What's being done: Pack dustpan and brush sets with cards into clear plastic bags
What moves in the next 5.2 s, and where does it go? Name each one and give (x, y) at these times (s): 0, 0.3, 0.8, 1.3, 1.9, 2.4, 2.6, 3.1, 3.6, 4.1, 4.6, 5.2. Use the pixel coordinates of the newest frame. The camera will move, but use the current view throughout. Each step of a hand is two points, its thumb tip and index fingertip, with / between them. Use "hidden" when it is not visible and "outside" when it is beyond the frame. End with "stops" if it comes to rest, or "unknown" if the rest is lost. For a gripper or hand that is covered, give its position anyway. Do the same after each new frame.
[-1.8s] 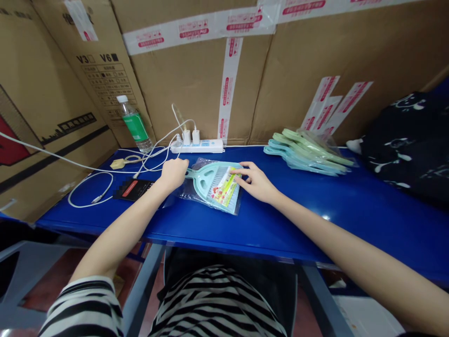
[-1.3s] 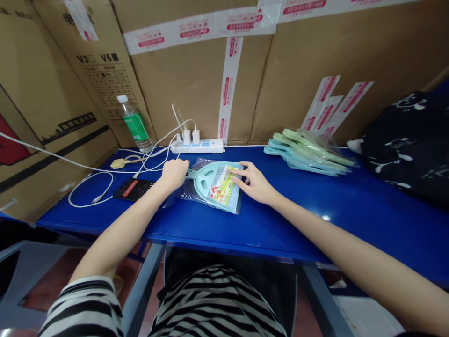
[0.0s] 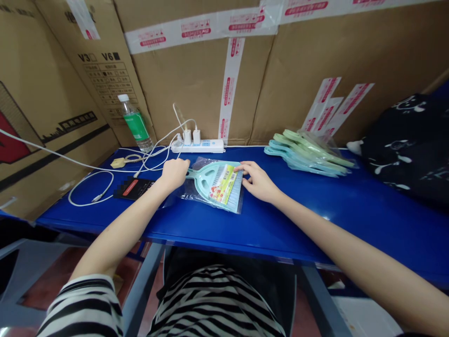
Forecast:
colorful printed card: (224, 185) (224, 185) (221, 185) (215, 183) stops

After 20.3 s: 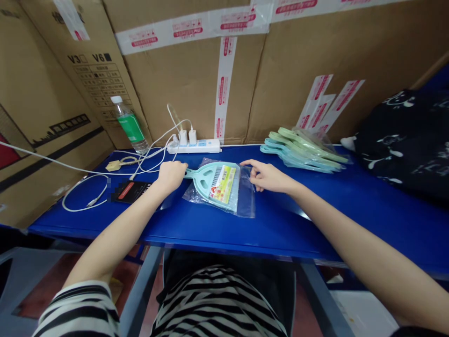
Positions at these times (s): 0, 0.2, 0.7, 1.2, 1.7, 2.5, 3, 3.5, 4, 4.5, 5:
light blue dustpan and brush set: (215, 183) (216, 185) (219, 186) (219, 186) (221, 188) (219, 187) (229, 182) stops
colorful printed card: (222, 184) (224, 186) (227, 188) (227, 188) (227, 190) (221, 194) (231, 189) stops
clear plastic bag: (222, 188) (223, 190) (226, 191) (226, 191) (227, 193) (222, 192) (231, 185) stops
left hand: (177, 170)/(182, 173) (178, 170)/(183, 172) (198, 177)/(205, 177) (199, 177)/(204, 177) (209, 185)/(207, 177) (209, 180)/(212, 175) (209, 197)/(205, 200) (207, 190)/(207, 193) (205, 190)/(212, 193) (209, 189)/(219, 191) (211, 192)/(219, 189)
right hand: (250, 180)/(236, 169) (253, 183)/(236, 174) (248, 180)/(242, 181) (253, 182)/(235, 178) (255, 187)/(244, 186) (241, 193)/(248, 192) (246, 195)/(256, 193) (245, 192)/(251, 192) (253, 190)/(247, 188) (255, 190)/(252, 190) (250, 186)/(244, 188)

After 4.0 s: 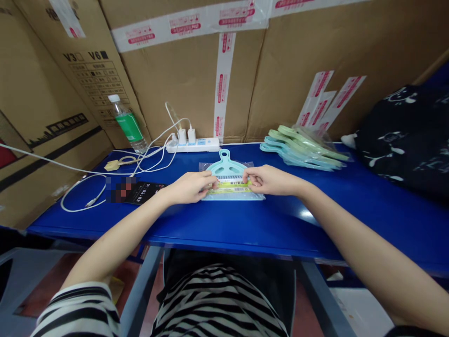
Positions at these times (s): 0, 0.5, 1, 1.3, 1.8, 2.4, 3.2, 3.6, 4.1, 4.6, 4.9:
left hand: (204, 189)/(211, 193) (208, 189)/(219, 190) (210, 191)/(219, 188) (210, 191)/(221, 192) stops
right hand: (253, 189)/(247, 187) (255, 189)/(252, 189) (249, 185)/(244, 187) (240, 185)/(237, 188) (242, 187)/(238, 190) (241, 186)/(246, 188) stops

